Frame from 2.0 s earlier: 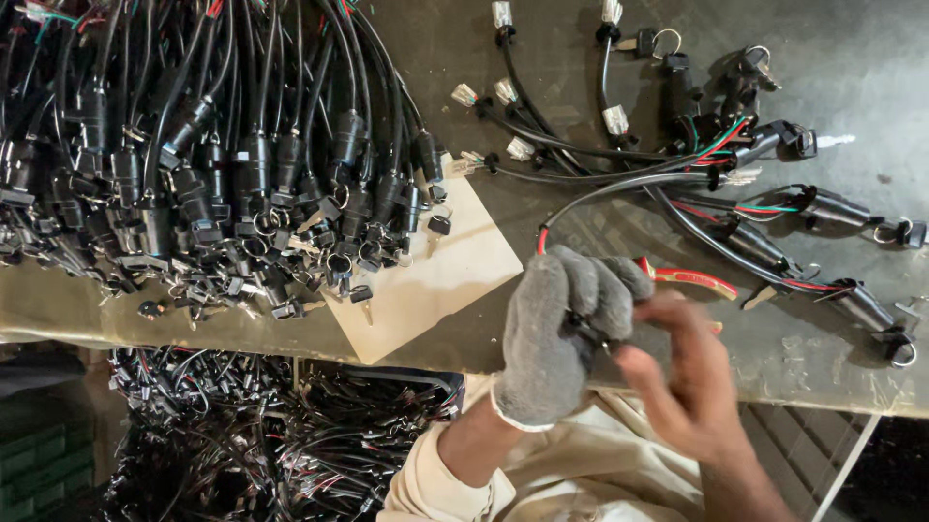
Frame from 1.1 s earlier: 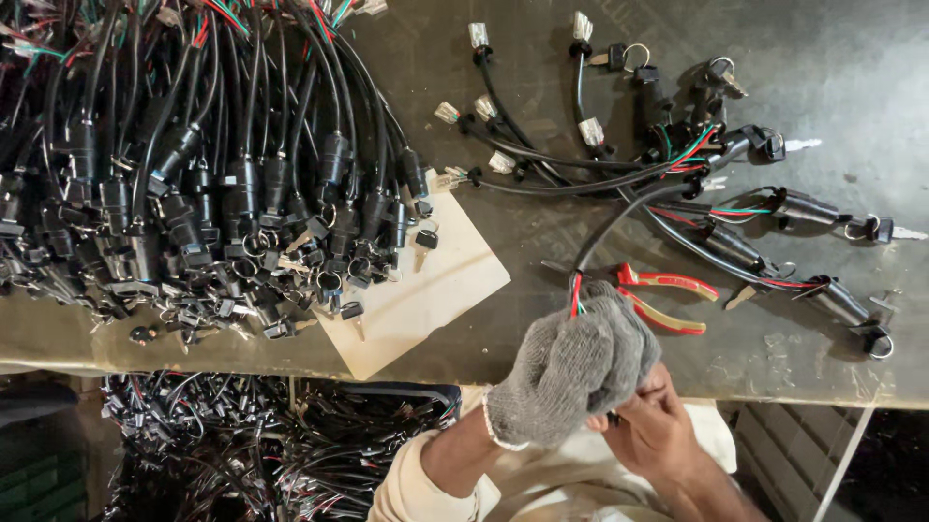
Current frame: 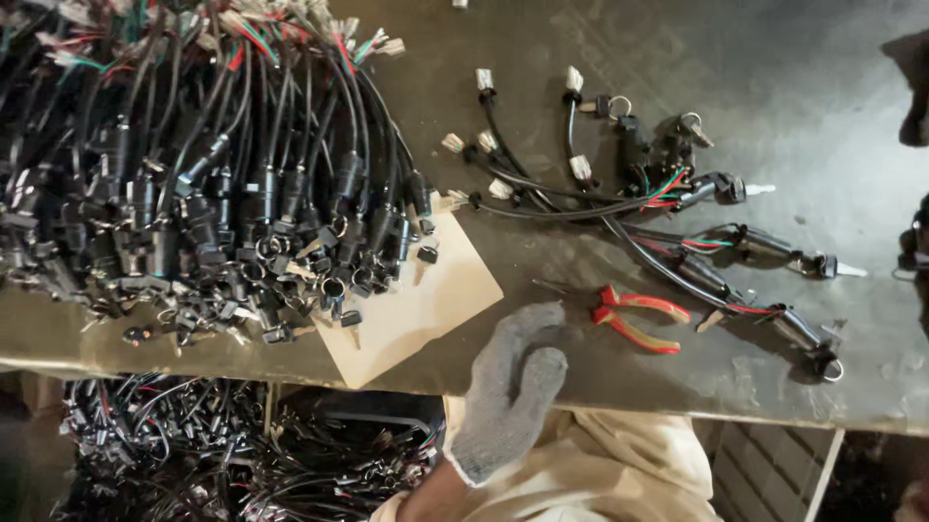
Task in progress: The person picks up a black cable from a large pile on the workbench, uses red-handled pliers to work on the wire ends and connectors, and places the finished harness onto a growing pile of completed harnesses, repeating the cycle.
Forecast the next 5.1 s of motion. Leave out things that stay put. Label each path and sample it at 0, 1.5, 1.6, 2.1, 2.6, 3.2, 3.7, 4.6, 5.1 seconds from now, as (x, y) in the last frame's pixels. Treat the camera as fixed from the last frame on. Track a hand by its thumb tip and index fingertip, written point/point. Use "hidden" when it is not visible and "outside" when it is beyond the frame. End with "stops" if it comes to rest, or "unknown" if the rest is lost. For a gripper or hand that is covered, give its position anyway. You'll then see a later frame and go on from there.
black ignition switch harness: (607, 210) (573, 365) (560, 375) (591, 342) (695, 360) (519, 335) (515, 315) (505, 350) (536, 261)
left hand: (564, 355)/(557, 313) (563, 336)/(590, 316) (473, 316)/(529, 309) (584, 338)/(599, 305) (626, 395)/(632, 376) (590, 344)/(589, 316) (594, 367)/(582, 318) (593, 423)/(611, 385) (565, 348)/(582, 307)

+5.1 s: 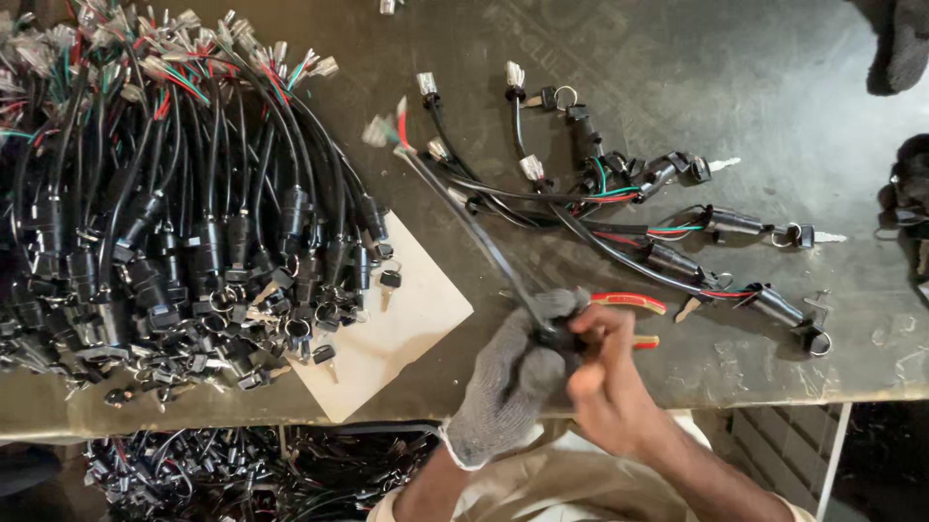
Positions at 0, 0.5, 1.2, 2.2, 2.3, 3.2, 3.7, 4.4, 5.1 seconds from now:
red-handled pliers: (617, 307) (620, 302) (593, 344) (594, 363) (595, 364) (586, 371) (581, 353) (572, 315) (572, 315)
black ignition switch harness: (501, 268) (553, 241) (607, 293) (624, 255) (629, 252) (642, 251) (682, 338) hidden hidden
black ignition switch harness: (544, 199) (544, 199) (544, 199) (544, 199) (544, 199) (544, 199) (544, 199) (584, 143) (581, 362)
left hand: (541, 356)/(554, 310) (529, 354)/(532, 324) (561, 413)/(540, 305) (567, 392)/(543, 313) (568, 398)/(544, 318) (552, 390)/(531, 316) (548, 416)/(555, 339) (512, 297)/(481, 235) (590, 377)/(621, 359)
right hand: (569, 365)/(578, 315) (608, 336)/(623, 298) (578, 346)/(584, 319) (585, 375)/(578, 333) (587, 376)/(576, 334) (567, 370)/(586, 345) (547, 368)/(566, 338) (602, 124)/(611, 124) (608, 454)/(578, 434)

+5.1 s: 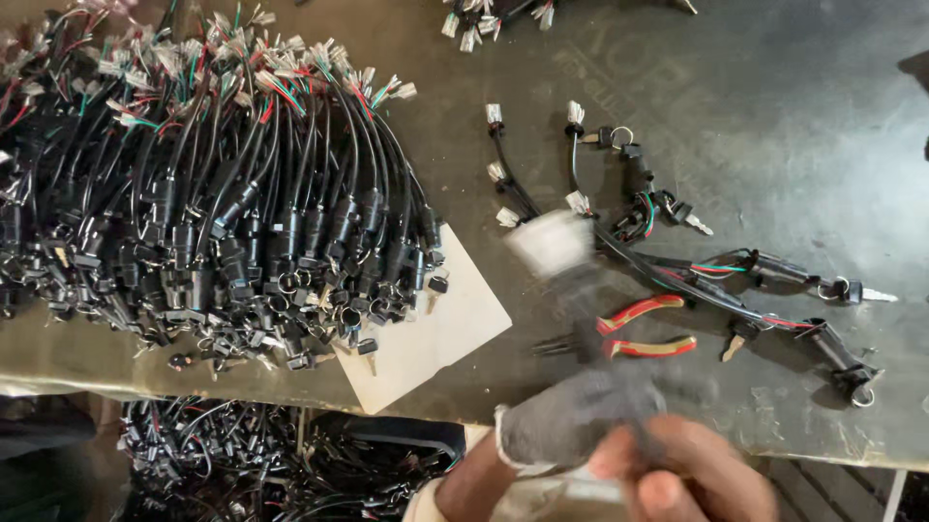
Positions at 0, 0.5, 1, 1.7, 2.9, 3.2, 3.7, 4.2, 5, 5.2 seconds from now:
red-handled pliers: (621, 332) (621, 332) (621, 332) (621, 332) (621, 332) (621, 332) (621, 332) (621, 332) (619, 358) (624, 367)
black ignition switch harness: (617, 384) (543, 355) (703, 445) (503, 378) (498, 306) (494, 331) (504, 333) (523, 257) (673, 328) (652, 322)
left hand: (624, 400)/(656, 388) (587, 409)/(609, 374) (659, 451)/(652, 429) (590, 394)/(575, 350) (587, 378)/(580, 340) (588, 400)/(601, 362) (592, 419)/(604, 404) (541, 357)/(562, 330) (592, 375)/(614, 327) (581, 372)/(602, 317)
right hand: (635, 479)/(606, 457) (639, 395)/(633, 368) (899, 429)/(878, 373) (612, 388)/(613, 339) (605, 372)/(592, 349) (614, 391)/(602, 362) (613, 422)/(572, 383) (581, 409)/(606, 335) (636, 370)/(643, 340) (616, 359)/(644, 347)

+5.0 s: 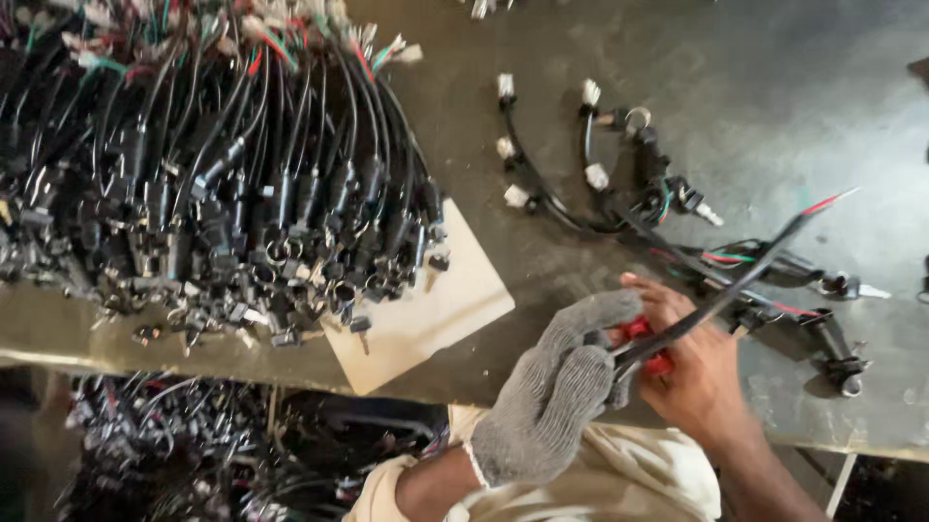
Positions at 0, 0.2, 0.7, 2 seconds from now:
red-handled pliers: (643, 345) (640, 354) (625, 357) (623, 376)
black ignition switch harness: (697, 316) (674, 310) (644, 251) (674, 347)
left hand: (603, 361)/(622, 314) (591, 359)/(610, 303) (607, 380)/(582, 302) (596, 414)/(607, 331)
right hand: (632, 358)/(641, 328) (609, 346)/(639, 335) (617, 367)/(614, 329) (580, 364)/(593, 342)

